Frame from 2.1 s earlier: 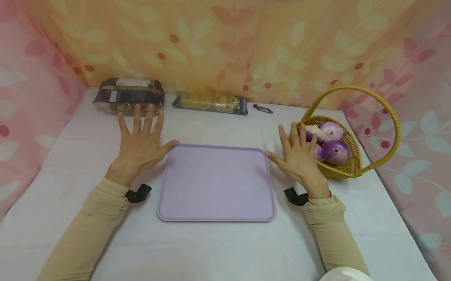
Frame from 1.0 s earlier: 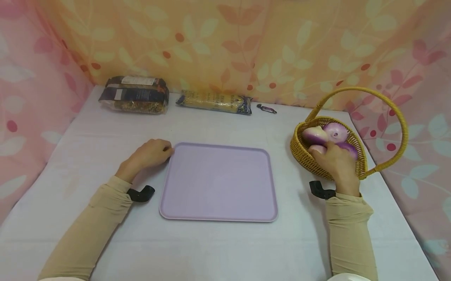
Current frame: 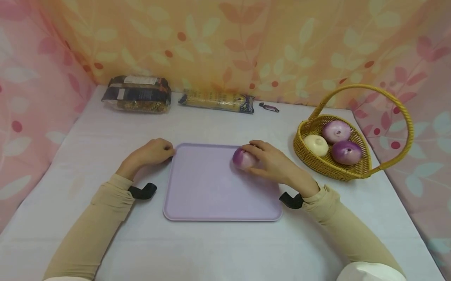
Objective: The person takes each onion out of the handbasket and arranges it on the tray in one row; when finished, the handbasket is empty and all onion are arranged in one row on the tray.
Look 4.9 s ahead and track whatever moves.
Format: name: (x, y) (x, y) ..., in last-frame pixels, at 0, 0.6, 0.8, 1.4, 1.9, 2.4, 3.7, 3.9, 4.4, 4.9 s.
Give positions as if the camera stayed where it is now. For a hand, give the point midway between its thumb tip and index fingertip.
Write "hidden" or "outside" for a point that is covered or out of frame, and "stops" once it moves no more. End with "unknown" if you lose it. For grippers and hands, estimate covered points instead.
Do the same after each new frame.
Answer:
purple and cream onion: (244, 158) (203, 166) (191, 167) (181, 168) stops
purple onion with white end: (316, 146) (316, 146) (316, 146) (316, 146) (316, 146) (313, 144) (322, 132) (310, 130) (255, 149) (238, 161)
right hand: (243, 160) (198, 170) (187, 171) (176, 171) (246, 137) (321, 136) (327, 125) (313, 125) (256, 150) (237, 167)

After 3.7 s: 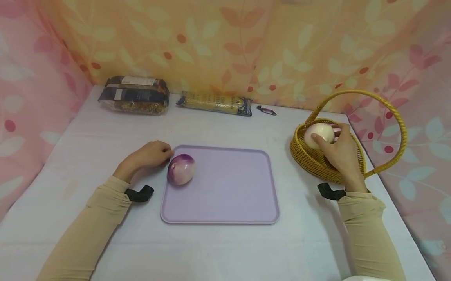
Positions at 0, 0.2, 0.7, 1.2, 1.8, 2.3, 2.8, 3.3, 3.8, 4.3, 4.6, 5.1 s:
purple onion with white end: (319, 136) (308, 134) (254, 151) (236, 164) (218, 163) (210, 164) stops
white-topped purple onion: (343, 156) (343, 156) (343, 156) (343, 156) (343, 156) (343, 156) (343, 156) (343, 156) (341, 154) (339, 152) (338, 154) (330, 136)
right hand: (323, 128) (310, 128) (254, 153) (235, 169) (217, 167) (210, 170) (207, 169) (232, 155) (317, 136) (340, 148) (336, 151) (333, 134)

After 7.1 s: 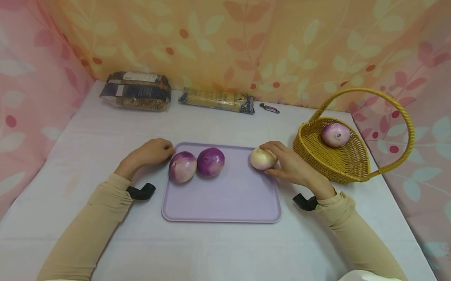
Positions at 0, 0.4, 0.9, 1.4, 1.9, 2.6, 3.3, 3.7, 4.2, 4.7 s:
white-topped purple onion: (263, 158) (258, 159) (245, 160) (237, 160) stops
right hand: (263, 161) (259, 162) (245, 162) (237, 163) (233, 163) (231, 163) (244, 152) (315, 118) (339, 120) (332, 131)

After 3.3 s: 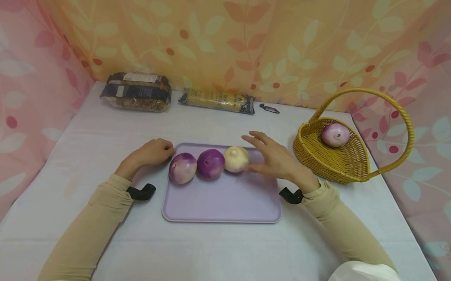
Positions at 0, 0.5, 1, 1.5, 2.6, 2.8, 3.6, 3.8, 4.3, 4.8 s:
pale-topped violet onion: (335, 135) (335, 135) (335, 135) (332, 136) (334, 135) (332, 129) (279, 151) (278, 154) (270, 158) (265, 161)
right hand: (244, 153) (315, 118) (339, 120) (332, 131) (329, 131) (328, 125) (275, 150) (269, 152) (266, 157) (263, 160)

